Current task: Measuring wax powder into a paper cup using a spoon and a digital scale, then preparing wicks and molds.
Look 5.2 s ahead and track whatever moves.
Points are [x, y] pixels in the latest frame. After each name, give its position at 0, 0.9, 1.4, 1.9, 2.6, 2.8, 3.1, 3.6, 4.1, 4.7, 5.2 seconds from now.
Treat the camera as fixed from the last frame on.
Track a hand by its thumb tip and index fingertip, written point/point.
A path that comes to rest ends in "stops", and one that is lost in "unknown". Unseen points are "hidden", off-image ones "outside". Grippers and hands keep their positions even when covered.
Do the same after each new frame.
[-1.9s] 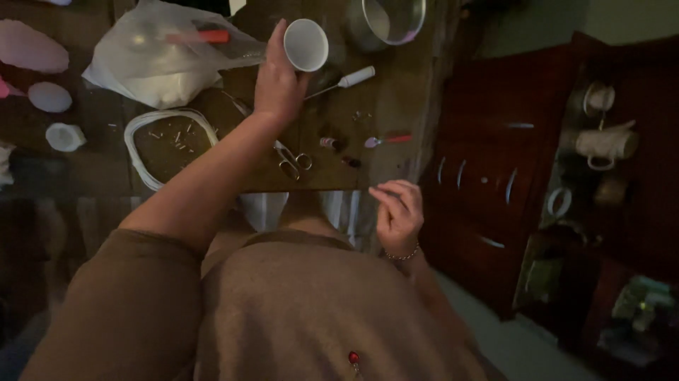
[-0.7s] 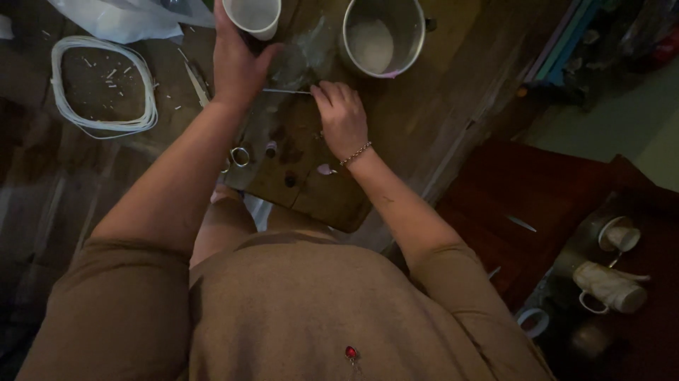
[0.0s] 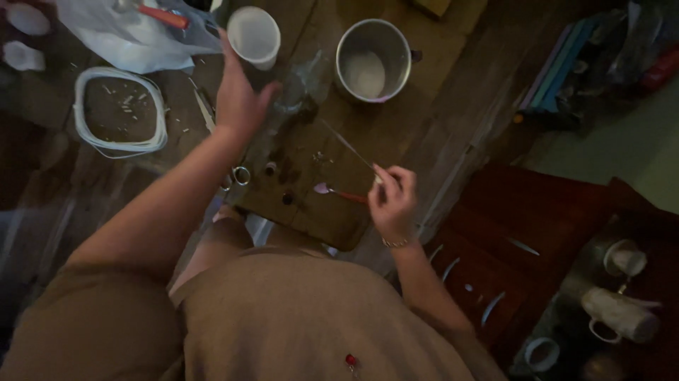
metal probe with white handle: [361, 159] [429, 173] [407, 169] [309, 120] [317, 107] [314, 106] [321, 108] stops
small translucent white silicone mold: [23, 56] [23, 56] [23, 56] [23, 56] [14, 58] [7, 82] [39, 142] [103, 171] [115, 182] [131, 183] [124, 187]
right hand: [374, 182]/[374, 167] [420, 166]/[428, 160] [396, 161]/[404, 155] [326, 138]/[326, 124] [321, 126]/[330, 111] [315, 126]/[323, 109] [196, 170]/[182, 154] [113, 179]/[115, 160] [140, 178]/[128, 176] [144, 187]/[152, 178] [140, 188]/[148, 180]

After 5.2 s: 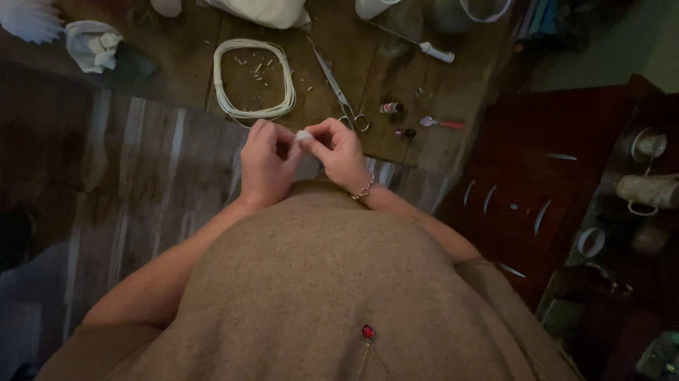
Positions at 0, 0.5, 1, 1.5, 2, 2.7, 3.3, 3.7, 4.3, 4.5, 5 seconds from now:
small translucent white silicone mold: [303, 138] [297, 141] [208, 146] [100, 176] [66, 175] [105, 202] hidden hidden hidden [36, 224] [32, 185]
crumpled off-white cloth: [93, 47] [93, 47] [93, 47] [77, 47] [102, 101] [68, 188] [105, 200] [123, 199] [112, 234] [79, 221] [109, 218]
left hand: [299, 142]/[287, 141] [296, 154]/[286, 145] [219, 154]/[198, 131] [119, 178]/[87, 165] [77, 184]/[46, 162] [116, 200]/[96, 195] [149, 220]/[141, 217] [111, 214]/[105, 207] outside/[7, 204] outside outside
right hand: [305, 141]/[306, 134] [300, 143]/[301, 134] [231, 124]/[228, 120] [94, 66]/[87, 58] [113, 64]/[112, 71] [83, 214]/[82, 198] [156, 241]/[133, 233] [168, 237]/[122, 221] [119, 233]/[81, 222] [97, 233]/[59, 224] [101, 202]/[62, 182]

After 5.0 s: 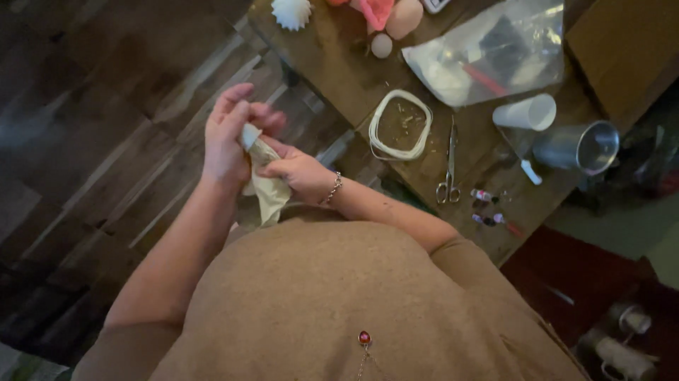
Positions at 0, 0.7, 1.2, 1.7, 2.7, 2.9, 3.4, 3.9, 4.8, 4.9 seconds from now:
small translucent white silicone mold: [249, 135] [276, 123] [301, 97] [306, 99] [322, 102] [313, 109] [304, 87] [295, 86] [313, 106] [311, 116]
crumpled off-white cloth: [266, 182] [289, 142] [301, 154] [303, 153] [330, 129] [325, 129] [320, 130] [315, 132] [334, 113] [325, 129]
left hand: [236, 99]/[237, 85] [281, 78]/[290, 77] [308, 81]/[314, 69] [322, 80]/[326, 67] [323, 78]/[332, 89] [324, 89]/[322, 95] [323, 74]/[318, 83] [288, 47]/[300, 70] [308, 86]/[312, 102] [310, 87]/[314, 103]
right hand: [266, 166]/[249, 138] [297, 158]/[280, 127] [303, 147]/[295, 116] [300, 148]/[299, 106] [334, 146]/[326, 131] [333, 146]/[321, 123] [320, 129]/[320, 109] [317, 154]/[320, 141] [314, 140]/[312, 114] [303, 151]/[306, 116]

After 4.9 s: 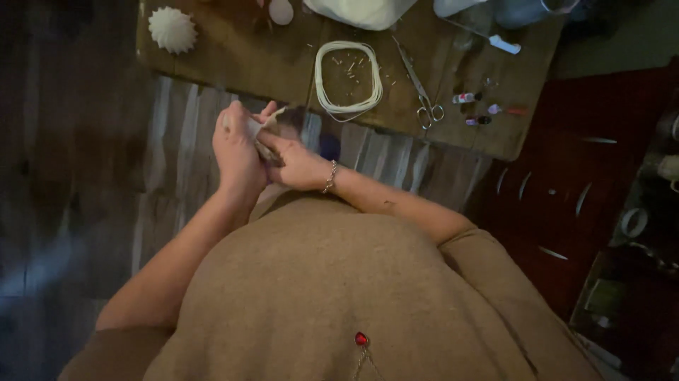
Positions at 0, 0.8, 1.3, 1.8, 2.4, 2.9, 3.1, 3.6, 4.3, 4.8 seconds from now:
small translucent white silicone mold: [253, 126] [239, 113] [236, 109] [182, 108] [230, 129] hidden hidden hidden hidden hidden
crumpled off-white cloth: [271, 132] [266, 130] [260, 118] [257, 86] [247, 60] stops
coil of white wick string: [348, 78] [348, 78] [348, 78] [348, 78] [348, 78] [348, 78] [348, 76] [352, 74] [360, 69] [361, 69]
left hand: [233, 101]/[247, 112] [222, 86]/[238, 98] [208, 82]/[229, 93] [154, 94]/[175, 93] [222, 121]/[223, 120] [341, 128]/[338, 120] [345, 125]/[349, 117] [355, 118]/[352, 111] [359, 105]/[356, 92] [361, 101]/[358, 96]
right hand: [266, 162]/[247, 130] [263, 148]/[246, 126] [262, 142]/[245, 118] [256, 102]/[251, 81] [278, 107]/[273, 81] [384, 109]/[389, 102] [366, 120]/[369, 112] [369, 111]/[373, 104] [372, 100]/[374, 92] [375, 97]/[376, 90]

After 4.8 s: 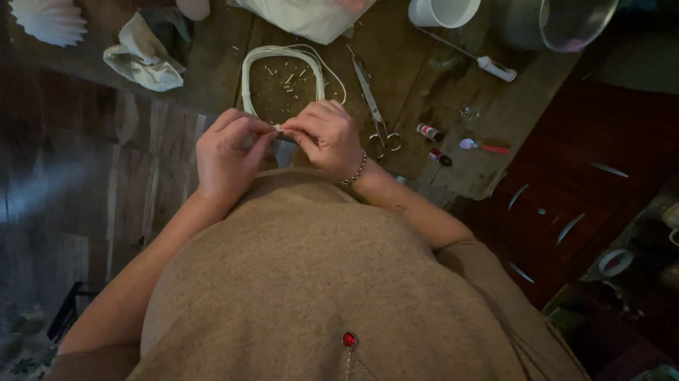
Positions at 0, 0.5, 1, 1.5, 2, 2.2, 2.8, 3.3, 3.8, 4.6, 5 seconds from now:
small translucent white silicone mold: hidden [252, 138] [252, 140] [260, 132] [268, 124] [269, 125] [268, 130] [271, 143] [274, 145] [252, 140] [245, 133]
left hand: [270, 134]/[264, 129] [278, 130]/[272, 128] [281, 134]/[274, 131] [286, 136]/[285, 133] [243, 108]/[260, 94] [239, 108]/[266, 96] [282, 144]/[250, 89] [290, 154]/[276, 121] [284, 160]/[289, 121] [287, 153]/[283, 136] [281, 151]/[279, 142]
right hand: [287, 132]/[287, 125] [294, 130]/[294, 120] [295, 131]/[298, 124] [302, 132]/[305, 127] [303, 144]/[310, 138] [300, 143]/[307, 137] [310, 138]/[314, 133] [303, 143]/[307, 138] [299, 150]/[306, 144] stops

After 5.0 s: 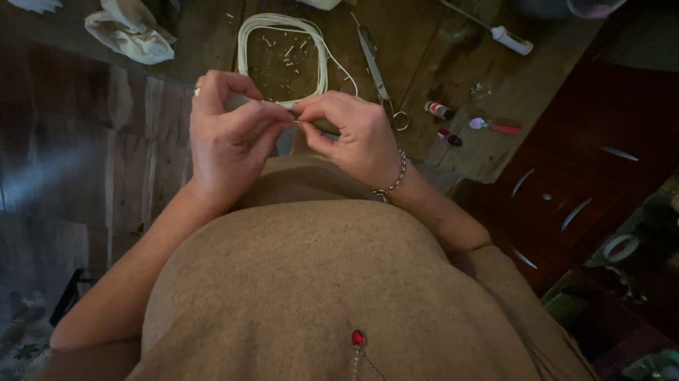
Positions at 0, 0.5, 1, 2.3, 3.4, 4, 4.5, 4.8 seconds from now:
small translucent white silicone mold: [242, 104] [266, 117] [269, 122] [268, 122] [267, 119] [261, 115] stops
left hand: [282, 124]/[279, 114] [287, 136]/[274, 96] [287, 141]/[278, 105] [282, 140]/[278, 105] [278, 135]/[273, 99] [273, 131]/[263, 88] [271, 122]/[246, 93] [274, 119]/[251, 95]
right hand: [302, 124]/[305, 115] [302, 120]/[308, 112] [291, 126]/[295, 117] [290, 127]/[295, 119] [283, 122]/[290, 116] [286, 119]/[291, 109] [289, 112]/[292, 103] [287, 113]/[288, 102]

